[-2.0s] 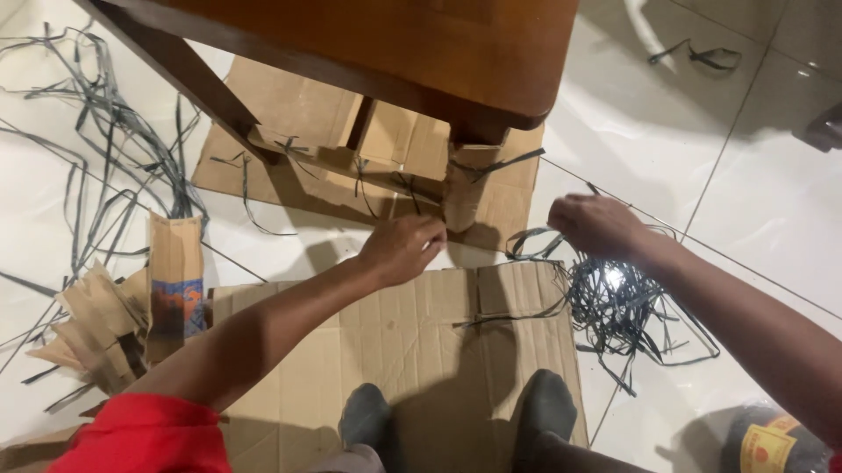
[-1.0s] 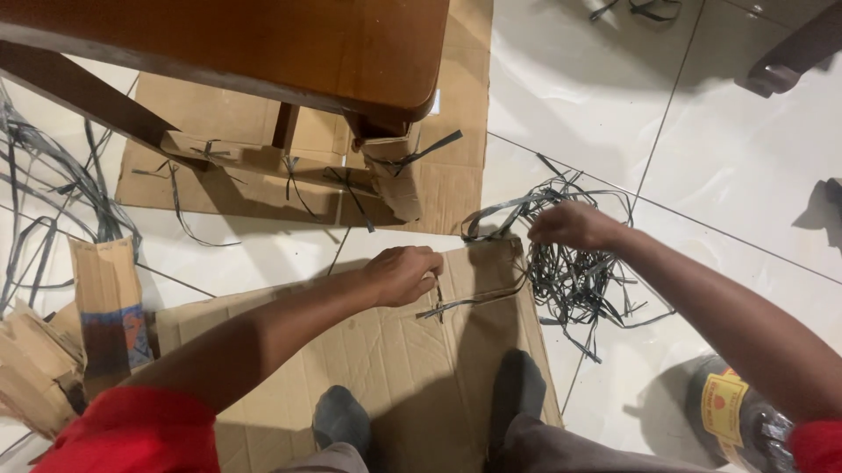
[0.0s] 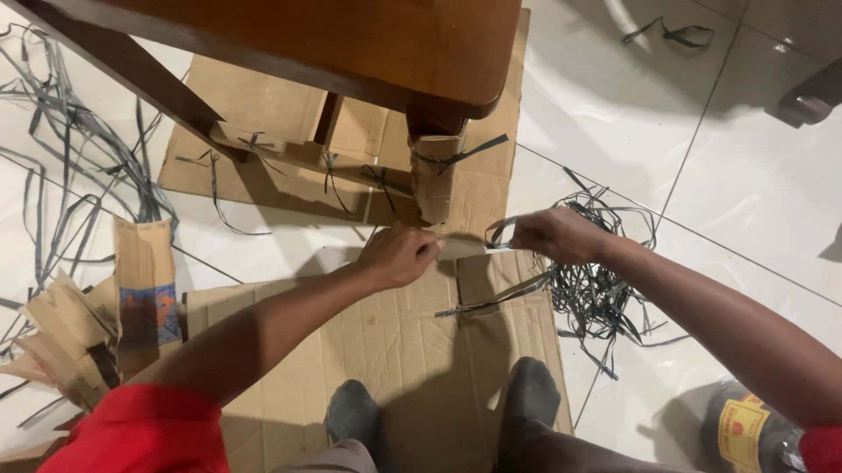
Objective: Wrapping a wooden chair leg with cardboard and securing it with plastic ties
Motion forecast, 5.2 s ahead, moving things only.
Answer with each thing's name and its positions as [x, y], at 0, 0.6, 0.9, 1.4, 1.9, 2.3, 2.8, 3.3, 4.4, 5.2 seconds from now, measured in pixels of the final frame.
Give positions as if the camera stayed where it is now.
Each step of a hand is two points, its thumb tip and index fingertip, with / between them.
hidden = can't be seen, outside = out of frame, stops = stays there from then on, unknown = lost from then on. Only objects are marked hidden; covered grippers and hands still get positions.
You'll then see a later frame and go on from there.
thin black plastic tie: [471, 242] [442, 226] [412, 202] [418, 201] [423, 205] [419, 202] [422, 212] [425, 219] [419, 214] [429, 204]
left hand: [434, 250]/[419, 265] [415, 214]/[401, 215] [404, 205]/[399, 209] [398, 206]/[419, 151] [428, 204]/[429, 167] [417, 196]/[423, 173] [428, 204]/[423, 163] [407, 189]/[413, 170] [412, 197]/[411, 217] [436, 212]/[441, 209]
right hand: [517, 245]/[517, 245] [504, 198]/[500, 188] [449, 216]/[456, 176] [423, 205]/[451, 191] [424, 200]/[453, 198] [446, 210]/[477, 177] [439, 206]/[434, 183] [431, 198]/[429, 180] [422, 197]/[444, 173] [441, 197]/[456, 174]

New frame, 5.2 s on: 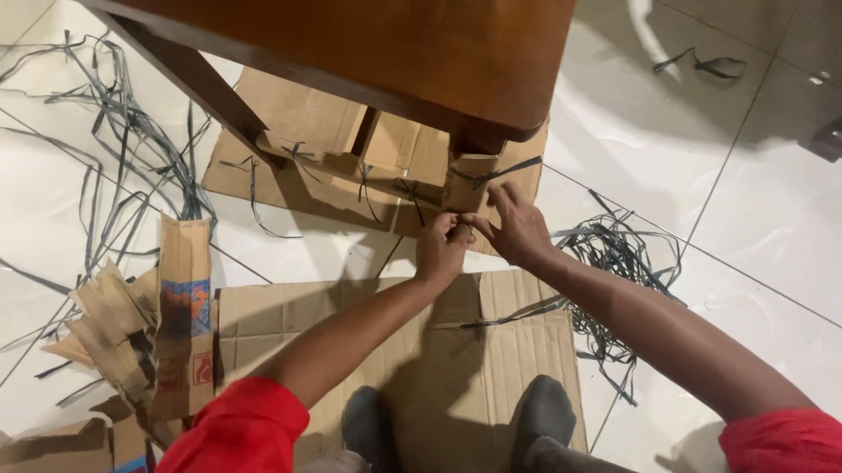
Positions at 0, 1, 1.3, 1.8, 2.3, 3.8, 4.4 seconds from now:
left hand: [465, 228]/[470, 226] [481, 229]/[481, 235] [479, 232]/[479, 234] [467, 244]/[474, 238] [468, 229]/[471, 231] [450, 211]/[462, 224] [470, 233]/[475, 215]
right hand: [472, 215]/[487, 193] [477, 276]/[478, 281] [493, 230]/[498, 233] [466, 225]/[470, 222] [493, 244]/[495, 249] [482, 225]/[481, 225] [479, 224]/[480, 230]

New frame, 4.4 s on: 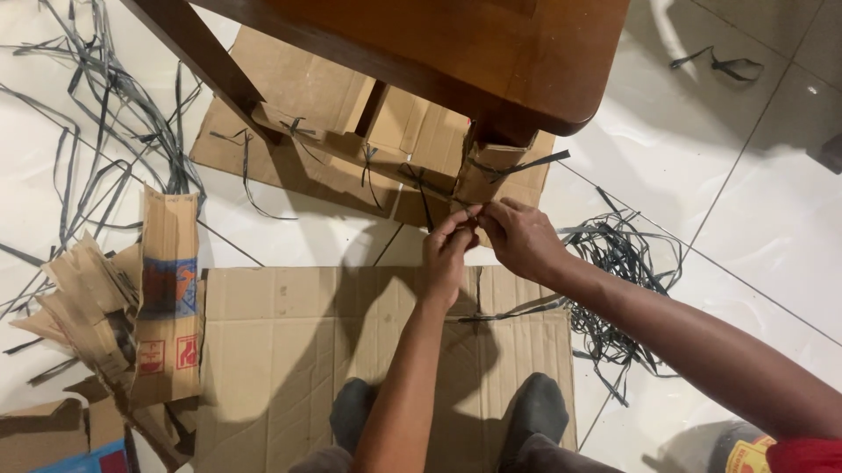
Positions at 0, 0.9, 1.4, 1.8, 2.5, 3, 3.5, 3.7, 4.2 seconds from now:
left hand: [474, 227]/[480, 209] [460, 217]/[461, 228] [459, 206]/[466, 225] [452, 201]/[459, 221] [454, 206]/[465, 221] [441, 207]/[457, 222] [457, 213]/[472, 231] [447, 208]/[467, 210] [481, 213]/[476, 211]
right hand: [484, 218]/[485, 225] [514, 204]/[520, 203] [514, 187]/[511, 210] [496, 153]/[495, 172] [492, 169]/[495, 170] [511, 219]/[512, 223] [489, 213]/[485, 214] [488, 208]/[489, 211] [495, 210]/[488, 210]

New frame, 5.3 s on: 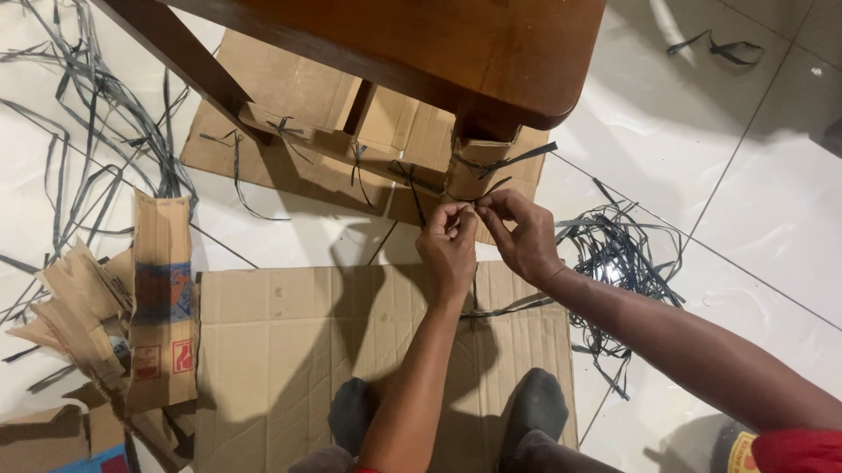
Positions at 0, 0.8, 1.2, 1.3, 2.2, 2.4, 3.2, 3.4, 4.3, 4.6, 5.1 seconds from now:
thin black plastic tie: [475, 201] [477, 201] [475, 200] [475, 200] [474, 200] [476, 201] [492, 198] stops
black plastic tie: hidden hidden hidden hidden hidden hidden hidden hidden hidden [594, 248] [580, 238]
left hand: [469, 214]/[469, 209] [470, 217]/[471, 212] [469, 215]/[469, 206] [468, 215]/[468, 206] [466, 208]/[464, 208] [465, 209]/[461, 210] [472, 213]/[465, 211] [489, 223]/[483, 219] [542, 257]/[536, 259] [543, 272]/[538, 270] [550, 278]/[551, 273]
right hand: [482, 210]/[483, 206] [482, 209]/[483, 211] [481, 210]/[482, 209] [481, 211]/[483, 210] [510, 209]/[516, 208] [502, 224]/[509, 225] [531, 249]/[540, 253] [554, 271]/[567, 271] [590, 272]/[590, 271] [596, 251]/[599, 255] [581, 233]/[585, 238]

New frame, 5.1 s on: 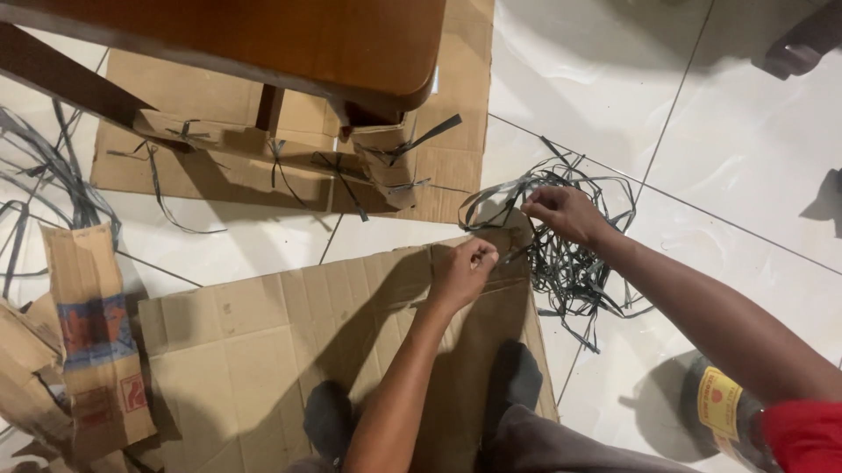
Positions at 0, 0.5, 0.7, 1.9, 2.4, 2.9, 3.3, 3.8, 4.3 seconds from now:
black plastic tie: [524, 214] [475, 233] [472, 227] [440, 226] [373, 220] [387, 220] [399, 221] [415, 221] [410, 225]
left hand: [493, 261]/[494, 255] [464, 220]/[469, 218] [438, 220]/[443, 216] [425, 223]/[431, 223] [377, 214]/[375, 216] [392, 180]/[401, 159] [371, 184]/[377, 203] [397, 222]/[402, 221] [412, 222]/[409, 222]
right hand: [523, 210]/[529, 214] [495, 244]/[494, 247] [506, 226]/[508, 232] [457, 220]/[462, 231] [455, 157]/[459, 168] [412, 166]/[404, 154] [420, 170]/[419, 168] [444, 217]/[440, 212] [417, 247]/[411, 241]

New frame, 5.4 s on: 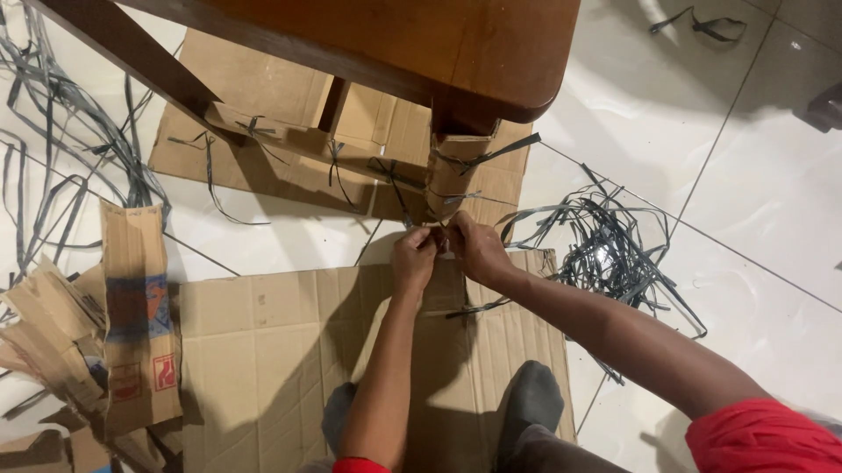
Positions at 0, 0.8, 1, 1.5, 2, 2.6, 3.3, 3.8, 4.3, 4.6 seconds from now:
left hand: [435, 239]/[437, 231] [450, 223]/[442, 215] [446, 227]/[448, 218] [455, 238]/[463, 231] [444, 234]/[446, 229] [448, 221]/[448, 219] [455, 221]/[450, 223] [452, 228]/[448, 223] [449, 232]/[450, 228] [439, 226]/[441, 229]
right hand: [449, 241]/[453, 232] [472, 233]/[468, 227] [471, 219]/[466, 213] [469, 222]/[472, 227] [458, 217]/[464, 221] [458, 226]/[459, 218] [456, 219]/[461, 212] [458, 223]/[456, 223] [470, 226]/[467, 221] [480, 212]/[481, 213]

